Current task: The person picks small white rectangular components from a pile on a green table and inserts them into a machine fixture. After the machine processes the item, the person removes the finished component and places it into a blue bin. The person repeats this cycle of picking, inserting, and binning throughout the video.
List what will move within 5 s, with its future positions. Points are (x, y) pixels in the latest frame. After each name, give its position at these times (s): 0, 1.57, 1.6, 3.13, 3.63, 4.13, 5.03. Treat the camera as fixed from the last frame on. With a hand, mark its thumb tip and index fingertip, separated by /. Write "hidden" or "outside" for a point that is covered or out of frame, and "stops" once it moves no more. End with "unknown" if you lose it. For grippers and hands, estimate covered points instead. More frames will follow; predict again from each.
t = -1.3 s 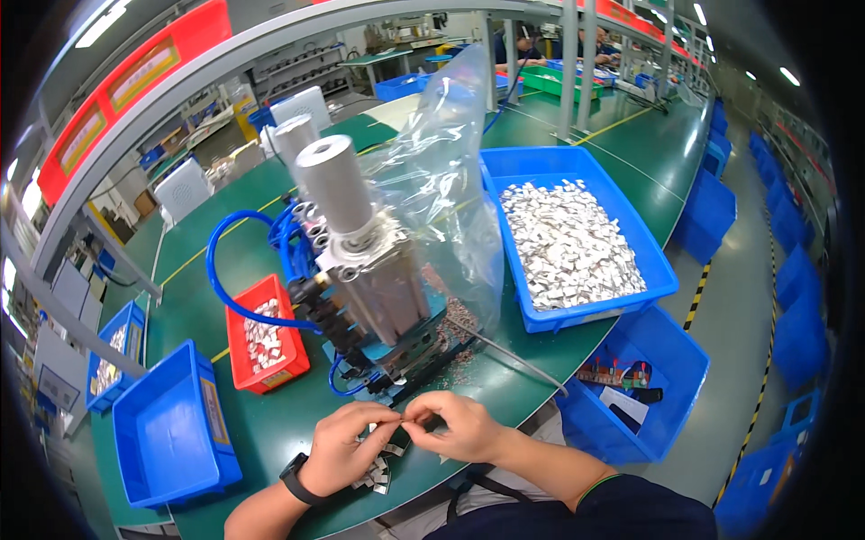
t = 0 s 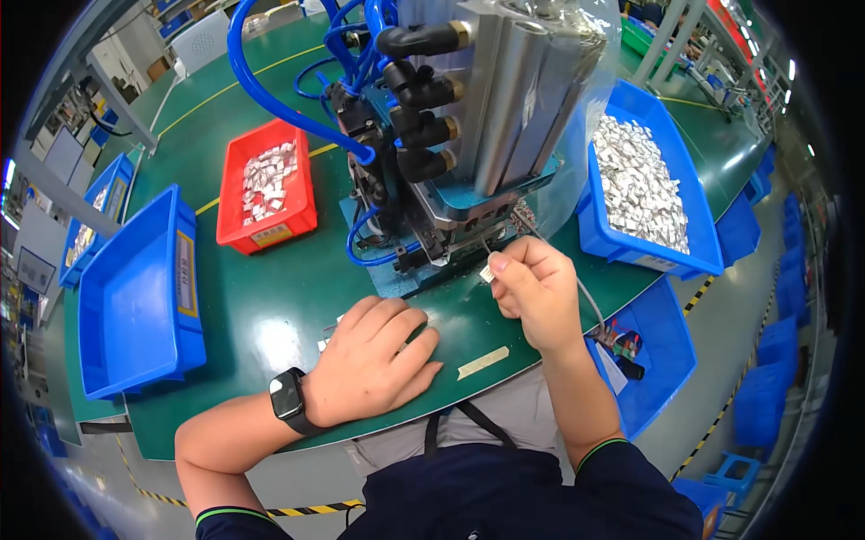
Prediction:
right hand: (496, 259)/(497, 274) (488, 262)/(489, 270) (487, 268)/(488, 274) (481, 255)/(487, 266) (483, 248)/(488, 262) (485, 262)/(491, 266) (484, 270)/(479, 259)

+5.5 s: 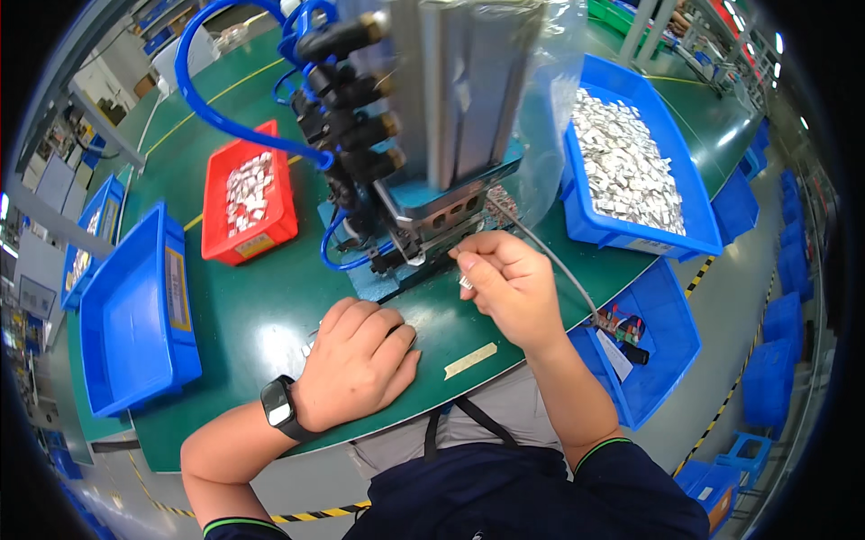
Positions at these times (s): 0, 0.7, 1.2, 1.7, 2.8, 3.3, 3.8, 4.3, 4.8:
blue bin filled with white components: (630, 162) (630, 162) (630, 162) (632, 154) (636, 136) stops
small white component with wires: hidden hidden hidden hidden hidden (396, 356) (388, 343) (388, 339) (455, 330)
left hand: (407, 358)/(408, 337) (405, 357)/(408, 337) (403, 356)/(405, 338) (399, 352)/(400, 336) (399, 390)/(382, 337) (368, 356)/(372, 340) (349, 344)/(352, 331) (348, 346)/(355, 330) (444, 355)/(441, 323)

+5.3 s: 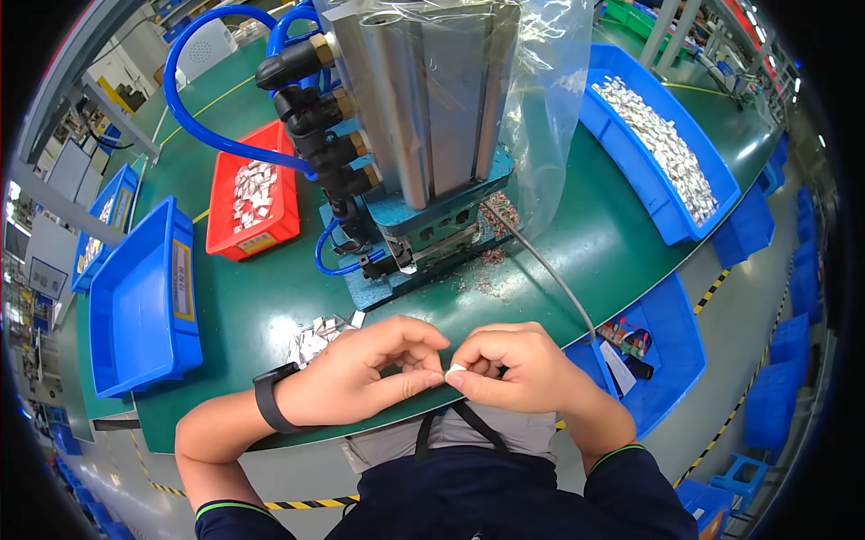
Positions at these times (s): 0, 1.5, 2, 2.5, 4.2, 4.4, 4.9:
small white component with wires: (456, 370) (464, 251) hidden hidden hidden hidden hidden
small white component with wires: hidden hidden hidden (397, 316) (451, 265) (453, 273) (447, 311)
left hand: (431, 381)/(439, 347) (377, 360)/(375, 331) (359, 354)/(377, 325) (394, 319)/(395, 299) unknown
right hand: (456, 378)/(461, 370) (464, 247)/(467, 263) (471, 263)/(464, 268) (426, 313)/(429, 323) (462, 254)/(464, 267) (461, 263)/(460, 275) (453, 305)/(454, 310)

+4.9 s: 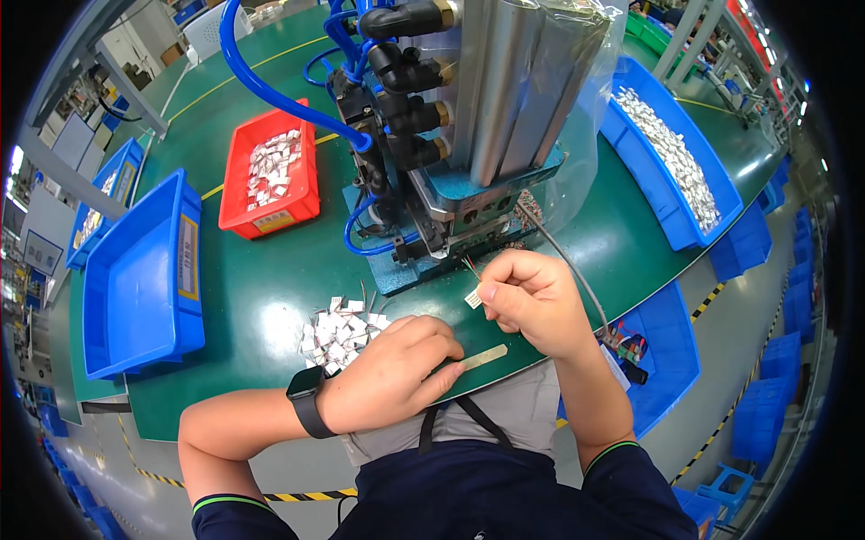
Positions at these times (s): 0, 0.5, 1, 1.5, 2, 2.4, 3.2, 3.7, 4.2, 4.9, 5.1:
small white component with wires: (474, 298) (480, 307) (663, 166) hidden hidden hidden hidden hidden hidden hidden hidden
left hand: (457, 373)/(458, 358) (456, 373)/(456, 359) (451, 372)/(448, 360) (451, 381)/(455, 366) (462, 391)/(450, 386) (450, 378)/(450, 370) (450, 370)/(460, 364) (445, 369)/(459, 362) (447, 368)/(461, 362) (444, 379)/(455, 368) (367, 323)/(366, 307)
right hand: (482, 292)/(482, 297) (485, 301)/(484, 306) (670, 162)/(664, 174) outside unknown

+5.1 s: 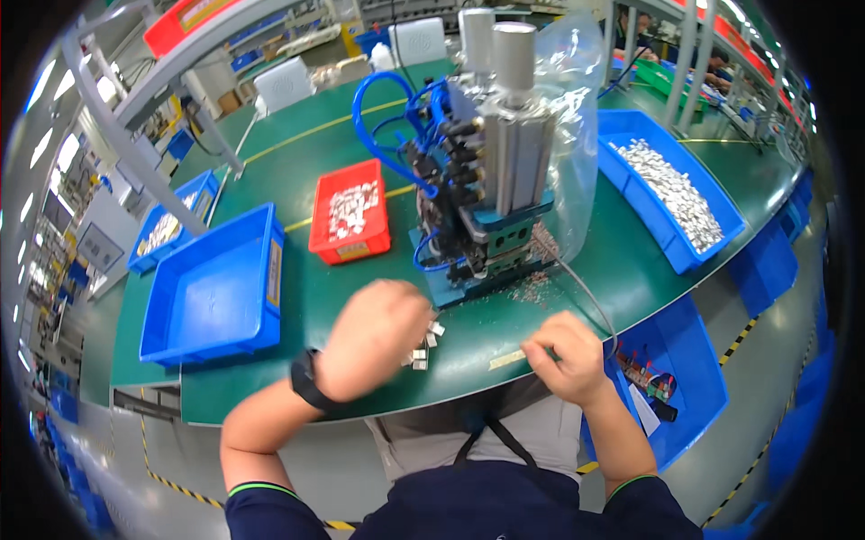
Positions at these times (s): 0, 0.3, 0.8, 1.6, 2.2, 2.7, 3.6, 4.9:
small white component with wires: hidden hidden hidden hidden hidden (501, 309) (521, 277) (513, 274)
left hand: (424, 327)/(425, 313) (432, 343)/(431, 323) (436, 339)/(448, 326) (438, 325)/(460, 307) (437, 343)/(459, 331) (494, 350)/(492, 336) (493, 371)/(493, 353) (492, 369)/(496, 354)
right hand: (527, 347)/(531, 345) (514, 331)/(513, 322) (518, 328)/(515, 319) (469, 332)/(474, 337) (466, 340)/(476, 343) (506, 305)/(497, 313) (526, 266)/(532, 284) (520, 264)/(526, 284)

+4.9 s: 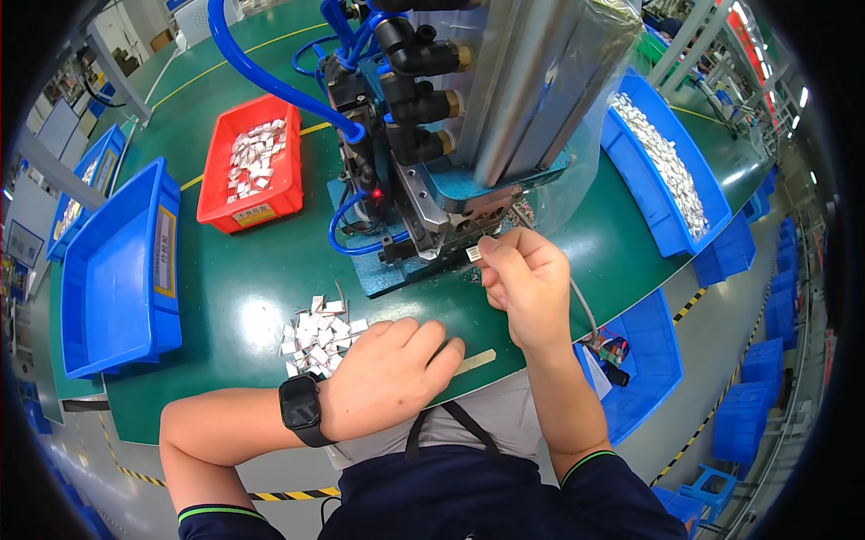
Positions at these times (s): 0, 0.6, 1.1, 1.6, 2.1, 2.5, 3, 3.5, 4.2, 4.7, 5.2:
small white component with wires: (474, 252) (485, 284) (481, 287) (469, 287) hidden hidden hidden hidden hidden hidden hidden
small white component with wires: hidden hidden hidden hidden hidden (444, 306) (448, 302) (447, 333) (476, 255) (469, 255) (474, 272)
left hand: (443, 369)/(449, 354) (443, 368)/(448, 352) (441, 371)/(449, 349) (348, 352)/(365, 316) (382, 328)/(398, 301) (436, 297)/(422, 283) (437, 316)/(430, 282) (437, 325)/(438, 287) (435, 386)/(451, 363) (436, 388)/(458, 362) (331, 327)/(331, 300)
right hand: (485, 239)/(493, 266) (490, 267)/(490, 271) (484, 267)/(483, 269) (475, 277)/(473, 269) (475, 269)/(476, 274) (448, 300)/(448, 306) (452, 304)/(456, 309) (450, 326)/(455, 336) (486, 247)/(484, 265) (482, 244)/(481, 265) (480, 255)/(472, 259)

